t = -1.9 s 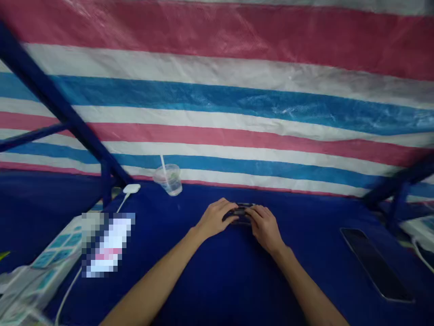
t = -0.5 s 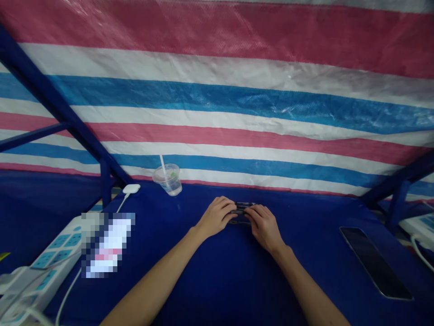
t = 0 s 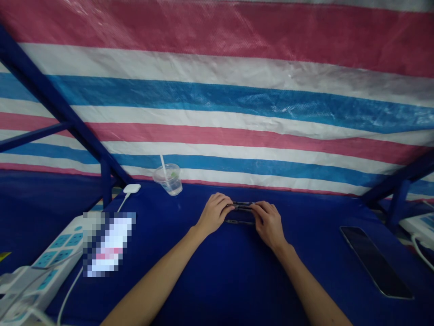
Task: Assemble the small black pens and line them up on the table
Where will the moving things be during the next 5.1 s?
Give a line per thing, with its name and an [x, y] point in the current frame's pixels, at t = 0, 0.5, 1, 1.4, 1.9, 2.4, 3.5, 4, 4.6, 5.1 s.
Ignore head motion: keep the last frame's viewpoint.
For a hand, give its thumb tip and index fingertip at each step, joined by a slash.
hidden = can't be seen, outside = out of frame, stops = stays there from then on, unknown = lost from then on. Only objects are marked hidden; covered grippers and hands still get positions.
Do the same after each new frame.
left hand: [234, 206]/[235, 205] [234, 207]/[234, 204] [237, 213]/[237, 212] [239, 215]/[238, 213] [235, 210]/[238, 206] [236, 209]/[235, 209] [237, 211]/[236, 207] [237, 210]/[237, 208] [234, 207]/[235, 208] [232, 204]/[233, 204]
right hand: [255, 209]/[248, 207] [256, 208]/[250, 206] [247, 213]/[245, 212] [246, 214]/[243, 215] [248, 213]/[246, 213] [249, 211]/[246, 212] [249, 211]/[247, 212] [248, 211]/[246, 214] [247, 210]/[249, 210] [268, 197]/[257, 205]

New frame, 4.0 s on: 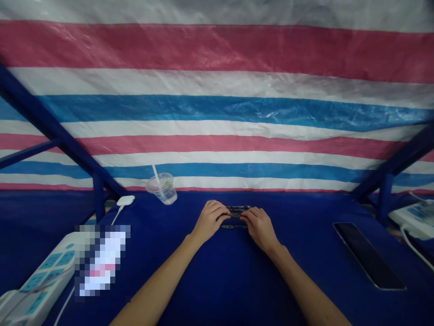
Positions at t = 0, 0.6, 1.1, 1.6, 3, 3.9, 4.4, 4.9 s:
small black pen: [235, 214] [236, 214] [236, 209] [238, 212] [228, 192] [230, 194] [237, 202] [237, 202]
left hand: [232, 215]/[232, 213] [229, 212]/[230, 212] [226, 209]/[228, 209] [229, 213]/[230, 213] [217, 204]/[219, 203] [228, 213]/[227, 198] [230, 216]/[234, 203] [230, 217]/[235, 204]
right hand: [243, 215]/[242, 218] [241, 214]/[244, 214] [261, 199]/[251, 208] [261, 201]/[254, 210] [247, 195]/[243, 196] [240, 214]/[239, 205] [253, 201]/[252, 192] [256, 200]/[251, 192]

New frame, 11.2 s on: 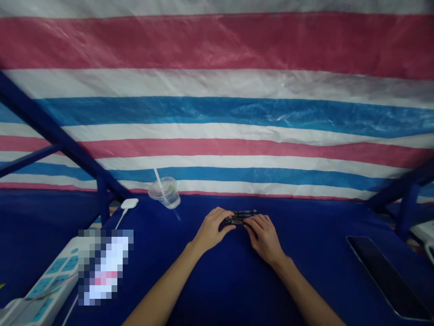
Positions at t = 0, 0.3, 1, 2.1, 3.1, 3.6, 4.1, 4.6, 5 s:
left hand: [235, 225]/[235, 217] [232, 221]/[233, 219] [233, 223]/[234, 225] [237, 226]/[239, 225] [233, 220]/[235, 216] [235, 223]/[236, 219] [238, 229]/[238, 226] [238, 229]/[238, 219] [235, 225]/[237, 222]
right hand: [247, 224]/[242, 222] [247, 221]/[243, 221] [247, 224]/[242, 223] [246, 226]/[241, 224] [258, 218]/[251, 216] [252, 221]/[246, 218] [246, 227]/[242, 227] stops

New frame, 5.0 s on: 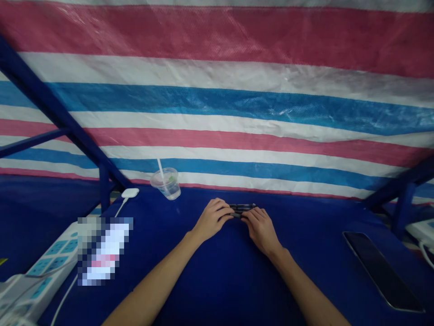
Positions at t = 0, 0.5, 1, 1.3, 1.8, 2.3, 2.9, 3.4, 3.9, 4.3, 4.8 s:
small black pen: [238, 214] [239, 214] [239, 213] [238, 214] [239, 213] [243, 210] [243, 210] [242, 196] [241, 203] hidden hidden
bunch of small black pens: [241, 208] [241, 208] [241, 208] [241, 208] [241, 208] [241, 208] [241, 208] [241, 208] [241, 208] [239, 212] [239, 222]
left hand: [233, 216]/[235, 214] [233, 215]/[234, 214] [233, 215]/[235, 215] [233, 215]/[234, 216] [231, 212]/[232, 212] [230, 210]/[231, 210] [231, 211]/[232, 211] [227, 198]/[228, 197] [229, 201]/[231, 200] [237, 219]/[238, 202] [237, 232]/[241, 212]
right hand: [244, 217]/[242, 218] [246, 216]/[243, 216] [247, 215]/[243, 215] [246, 216]/[243, 217] [245, 214]/[247, 216] [267, 199]/[255, 209] [266, 201]/[258, 211] [257, 198]/[257, 199] [251, 197]/[251, 200] [243, 219]/[242, 204] [244, 230]/[240, 214]

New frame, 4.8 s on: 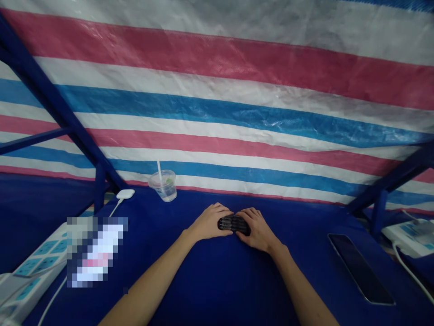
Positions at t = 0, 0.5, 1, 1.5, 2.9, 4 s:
left hand: [231, 234]/[236, 215] [231, 220]/[234, 214] [231, 219]/[234, 214] [228, 215]/[229, 215] stops
right hand: [238, 232]/[235, 217] [234, 235]/[235, 232] [236, 233]/[236, 231] [241, 217]/[240, 219] [241, 215]/[237, 214] [242, 216]/[237, 215]

